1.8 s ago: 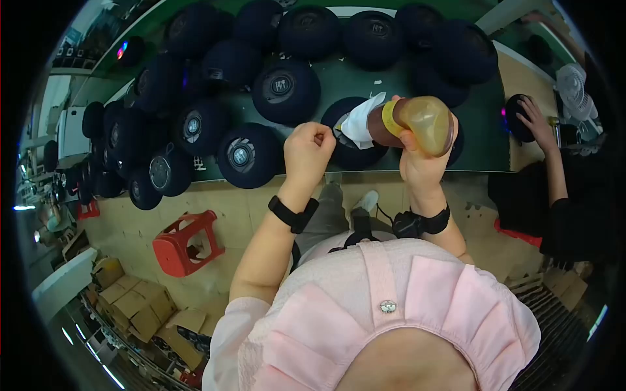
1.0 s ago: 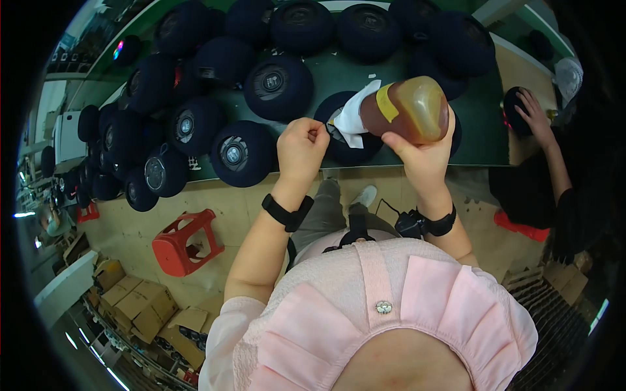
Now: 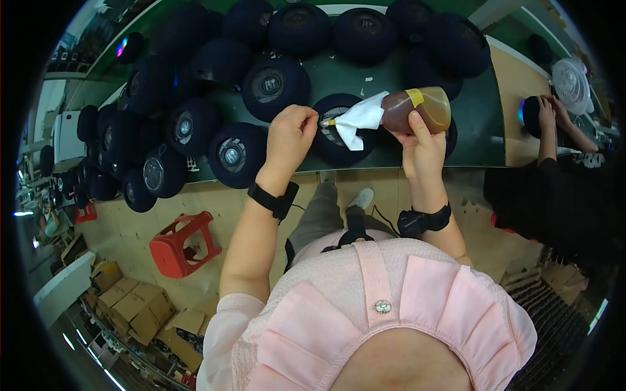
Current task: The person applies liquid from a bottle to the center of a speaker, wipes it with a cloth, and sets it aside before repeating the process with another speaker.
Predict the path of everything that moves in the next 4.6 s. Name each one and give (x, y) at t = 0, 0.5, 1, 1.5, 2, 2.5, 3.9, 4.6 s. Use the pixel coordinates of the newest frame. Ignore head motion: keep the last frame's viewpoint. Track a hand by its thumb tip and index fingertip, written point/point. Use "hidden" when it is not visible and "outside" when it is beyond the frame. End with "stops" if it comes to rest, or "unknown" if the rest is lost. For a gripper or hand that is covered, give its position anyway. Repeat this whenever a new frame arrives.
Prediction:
amber glue bottle with white cloth on its nozzle: (401, 111) (418, 123) (410, 120) (398, 115) (386, 158) (397, 152) (421, 124) (412, 153)
left hand: (313, 117)/(313, 114) (324, 132)/(309, 150) (315, 128)/(308, 136) (316, 127)/(310, 132) (317, 126)/(311, 130) (320, 126)/(316, 129) (334, 136)/(317, 123) (330, 136)/(319, 120)
right hand: (413, 113)/(419, 97) (434, 116)/(435, 100) (416, 118)/(425, 102) (400, 120)/(425, 98) (369, 178)/(406, 142) (382, 171)/(421, 143) (423, 134)/(453, 110) (398, 175)/(436, 138)

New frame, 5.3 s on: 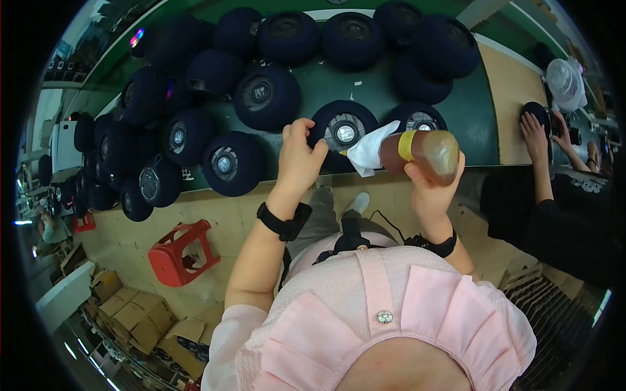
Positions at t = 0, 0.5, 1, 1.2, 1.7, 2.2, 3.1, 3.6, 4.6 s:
amber glue bottle with white cloth on its nozzle: (409, 153) (428, 137) (452, 141) (448, 137) (429, 121) (417, 119) (403, 114) (389, 115) (395, 123)
round navy fabric speaker: (344, 135) (345, 136) (347, 135) (340, 127) (336, 115) (335, 112) stops
left hand: (321, 142)/(311, 125) (322, 134)/(314, 110) (354, 160)/(305, 114) (337, 150)/(307, 108) (325, 141)/(321, 127) (323, 140)/(320, 129) (323, 131)/(322, 125) stops
right hand: (406, 168)/(441, 143) (446, 137)/(435, 126) (467, 146)/(473, 124) (466, 141)/(466, 122) (446, 124)/(443, 107) (430, 108)/(433, 94) (411, 105)/(425, 88) (388, 113)/(420, 88) (390, 132)/(427, 105)

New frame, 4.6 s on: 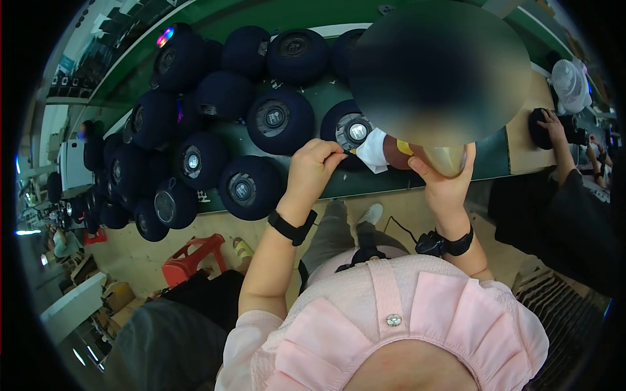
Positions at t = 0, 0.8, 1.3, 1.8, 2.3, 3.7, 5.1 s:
amber glue bottle with white cloth on its nozzle: (413, 152) (431, 144) (460, 155) (496, 216) (500, 258) (482, 264) hidden
round navy fabric speaker: (353, 134) (359, 131) (357, 136) (363, 131) (513, 137) (501, 116) (501, 116)
round navy fabric speaker with colored lights: (172, 39) (172, 39) (172, 39) (172, 39) (172, 39) (172, 39) (210, 26)
left hand: (343, 158)/(338, 151) (346, 156)/(345, 146) (335, 141)/(328, 146) (342, 144)/(338, 138) (514, 140)/(500, 135) (352, 237)/(349, 244) (203, 17)/(211, 24)
right hand: (408, 162)/(443, 133) (439, 152)/(457, 135) (483, 160)/(465, 143) (513, 223)/(504, 208) (509, 266)/(504, 256) (493, 263)/(485, 257) unknown

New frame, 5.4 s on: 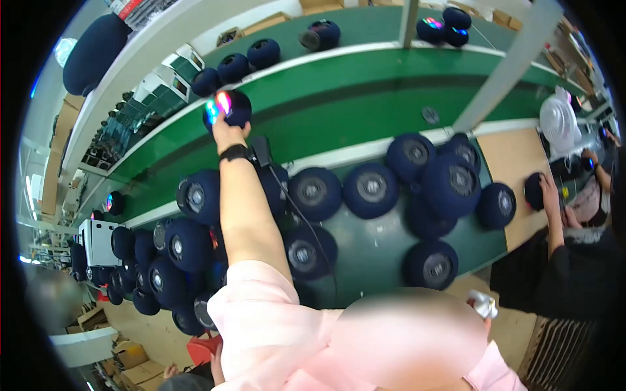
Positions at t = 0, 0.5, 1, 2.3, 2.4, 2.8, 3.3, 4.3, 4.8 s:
amber glue bottle with white cloth on its nozzle: (481, 304) (479, 304) (471, 320) (414, 273) (411, 274) (404, 292) (412, 279) (411, 286) (411, 276)
round navy fabric speaker with colored lights: (227, 111) (374, 264) (381, 288) (376, 291) (375, 291) (375, 291) (375, 290) (374, 289) (371, 287)
left hand: (228, 111)/(225, 108) (353, 263)/(342, 243) (364, 300)/(373, 293) (381, 304)/(350, 279) (381, 305)/(350, 280) (381, 304)/(351, 279) (381, 305)/(351, 277) (378, 304)/(351, 276) (372, 303)/(344, 271)
right hand: (486, 307)/(479, 300) (486, 302)/(477, 298) (484, 313)/(471, 314) (416, 281)/(445, 252) (414, 282)/(444, 252) (397, 298)/(433, 275) (410, 285)/(444, 262) (409, 292)/(442, 270) (411, 282)/(444, 258)

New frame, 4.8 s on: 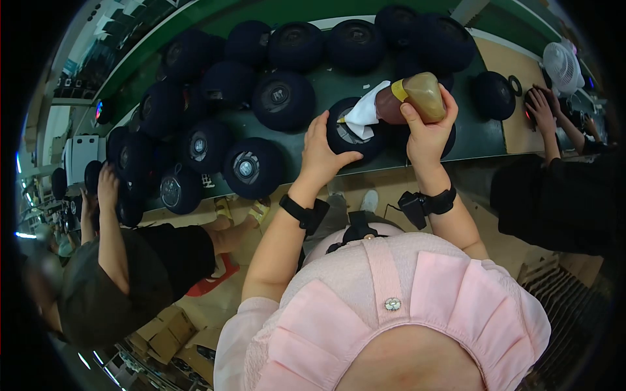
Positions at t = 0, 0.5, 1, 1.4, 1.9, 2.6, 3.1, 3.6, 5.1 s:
amber glue bottle with white cloth on its nozzle: (401, 102) (404, 99) (400, 106) (401, 111) (407, 107) (415, 107) (411, 109) (393, 108) (385, 124)
round navy fabric speaker with colored lights: (354, 129) (354, 129) (354, 128) (350, 127) (345, 124) (342, 124) (346, 126) (345, 124) (341, 122)
left hand: (356, 156)/(323, 112) (354, 157)/(325, 111) (354, 155)/(323, 108) (349, 152)/(320, 111) (349, 146)/(313, 124) (329, 128)/(318, 132) (321, 130)/(315, 132) stops
right hand: (401, 106)/(439, 86) (403, 103)/(442, 85) (393, 116)/(440, 91) (400, 118)/(442, 96) (417, 106)/(443, 93) (431, 104)/(439, 95) (422, 110)/(445, 97) (385, 120)/(430, 93) (373, 141)/(396, 111)

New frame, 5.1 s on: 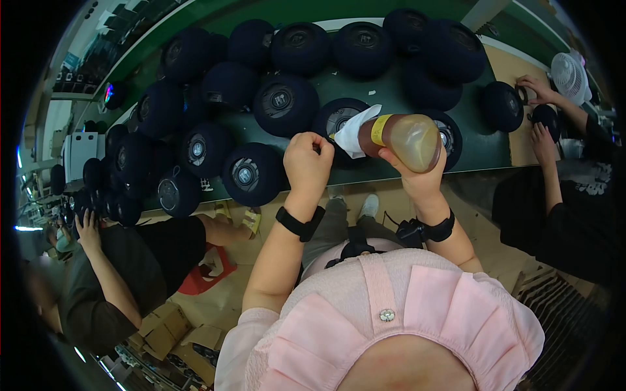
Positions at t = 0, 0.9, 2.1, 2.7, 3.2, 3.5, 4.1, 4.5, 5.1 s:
amber glue bottle with white cloth on its nozzle: (391, 138) (404, 126) (426, 135) (418, 143) (405, 138) (398, 135) (388, 163) (398, 154) (408, 144)
round navy fabric speaker with colored lights: (344, 131) (346, 132) (346, 133) (339, 143) (340, 143) (341, 141) (341, 137) (342, 139) (346, 139)
left hand: (322, 143)/(319, 143) (328, 152)/(314, 146) (366, 162)/(360, 143) (338, 171)/(333, 170) (335, 172)/(331, 172) (336, 171)/(332, 170) (338, 169)/(337, 166) stops
right hand: (378, 156)/(404, 124) (406, 127)/(410, 113) (456, 121)/(433, 114) (434, 136)/(430, 119) unknown

